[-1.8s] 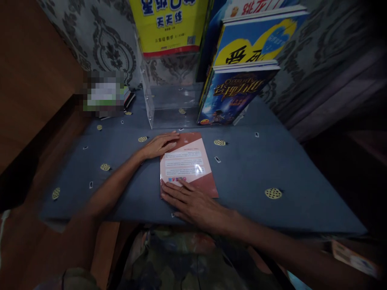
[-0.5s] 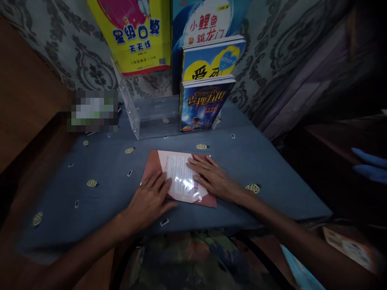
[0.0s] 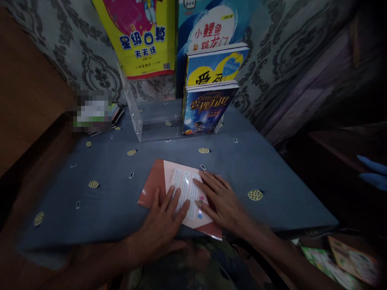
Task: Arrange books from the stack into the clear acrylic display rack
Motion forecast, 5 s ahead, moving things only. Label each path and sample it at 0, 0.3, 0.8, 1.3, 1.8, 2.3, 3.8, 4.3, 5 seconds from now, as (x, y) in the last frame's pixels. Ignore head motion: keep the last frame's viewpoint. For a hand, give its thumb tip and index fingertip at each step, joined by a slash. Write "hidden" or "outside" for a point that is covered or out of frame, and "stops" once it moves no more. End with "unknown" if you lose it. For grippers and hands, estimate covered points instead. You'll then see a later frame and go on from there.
orange hidden-picture puzzle book: (181, 196) (185, 209) (189, 196) (168, 161) (168, 174) (169, 173) (166, 164) stops
left hand: (190, 243)/(189, 201) (187, 239)/(191, 212) (172, 202)/(171, 208) (137, 145)/(136, 134) (147, 165)/(148, 161) (152, 158)/(154, 150) (174, 149)/(180, 135) (177, 151)/(181, 139) (188, 181)/(196, 167)
right hand: (198, 199)/(192, 180) (211, 226)/(201, 201) (226, 213)/(211, 189) (192, 162)/(191, 168) (185, 161)/(184, 161) (183, 165)/(178, 162) (182, 149)/(175, 145) (187, 146)/(177, 142) (187, 146)/(177, 141)

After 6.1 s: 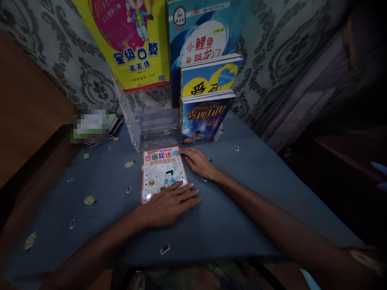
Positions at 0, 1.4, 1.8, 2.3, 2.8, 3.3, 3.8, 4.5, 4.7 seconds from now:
left hand: (185, 208)/(201, 202) (151, 154)/(158, 151) (156, 161)/(162, 155) (159, 163)/(163, 155) (162, 163)/(163, 153) (165, 162)/(165, 152) (166, 167)/(168, 157) (140, 150)/(139, 149) (140, 150)/(138, 150)
right hand: (186, 157)/(175, 153) (144, 188)/(138, 180) (147, 216)/(139, 199) (178, 202)/(171, 176) unknown

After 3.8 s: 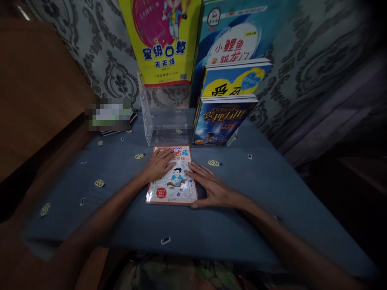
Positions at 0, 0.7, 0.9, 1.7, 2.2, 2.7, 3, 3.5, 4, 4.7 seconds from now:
orange hidden-picture puzzle book: (172, 173) (172, 173) (172, 173) (169, 185) (158, 190) (157, 186) stops
left hand: (175, 163)/(177, 154) (152, 143)/(151, 142) (152, 143)/(149, 143) unknown
right hand: (192, 208)/(183, 171) (178, 171)/(179, 157) (178, 172)/(179, 158) (189, 160)/(190, 148) (189, 165)/(184, 158) (192, 164)/(187, 159) (195, 159)/(189, 156) (193, 162)/(187, 159) stops

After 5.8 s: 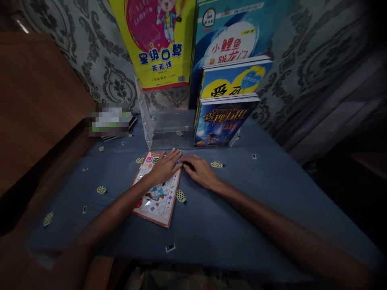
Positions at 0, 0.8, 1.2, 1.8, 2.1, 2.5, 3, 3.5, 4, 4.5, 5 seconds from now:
left hand: (181, 164)/(183, 154) (178, 163)/(181, 153) (153, 164)/(155, 154) (152, 164)/(153, 154) (152, 164)/(153, 154) (152, 164)/(153, 154) (151, 165)/(153, 154) (151, 165)/(153, 154) (151, 165)/(153, 155) (150, 164)/(154, 155) (161, 165)/(163, 155)
right hand: (185, 165)/(175, 161) (181, 164)/(174, 159) (180, 167)/(174, 160) (175, 168)/(171, 160) (177, 178)/(170, 169) (176, 209)/(166, 197) (166, 236)/(154, 220) (130, 239)/(122, 222) (150, 200)/(140, 193) (163, 163)/(157, 157) (165, 162)/(161, 151)

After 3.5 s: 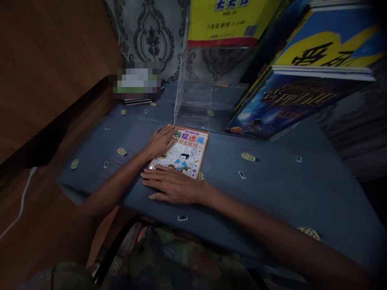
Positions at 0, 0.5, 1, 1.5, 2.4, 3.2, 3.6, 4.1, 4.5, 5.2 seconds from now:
left hand: (175, 139)/(177, 128) (174, 139)/(177, 129) (173, 138)/(178, 129) (186, 142)/(189, 132) (188, 157)/(193, 140) (191, 213)/(210, 189) (180, 209)/(191, 178) (165, 173)/(170, 154) (165, 173)/(170, 155) (165, 168)/(164, 149)
right hand: (148, 200)/(140, 184) (170, 172)/(160, 163) (188, 140)/(182, 132) (190, 139)/(187, 127) (191, 133)/(187, 125) (190, 136)/(186, 129) (188, 142)/(184, 131) (183, 147)/(176, 139) (173, 142)/(170, 132) (186, 173)/(190, 151)

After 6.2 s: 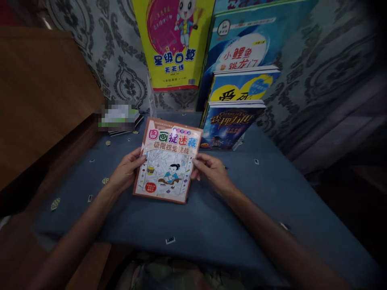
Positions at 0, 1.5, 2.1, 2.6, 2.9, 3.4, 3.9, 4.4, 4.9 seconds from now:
orange hidden-picture puzzle book: (168, 160) (165, 180) stops
left hand: (150, 157)/(153, 150) (153, 184)/(158, 178) (151, 185)/(158, 173) (152, 159)/(157, 151) (158, 166)/(160, 153) (176, 194)/(181, 171) (178, 216)/(192, 205) (165, 171)/(168, 161) (160, 161)/(159, 151)
right hand: (191, 160)/(186, 160) (158, 160)/(155, 156) (179, 163)/(177, 154) (179, 163)/(177, 154) (179, 163)/(177, 155) (181, 161)/(177, 155) (179, 164)/(177, 155) (181, 167)/(178, 160) (183, 167)/(179, 161)

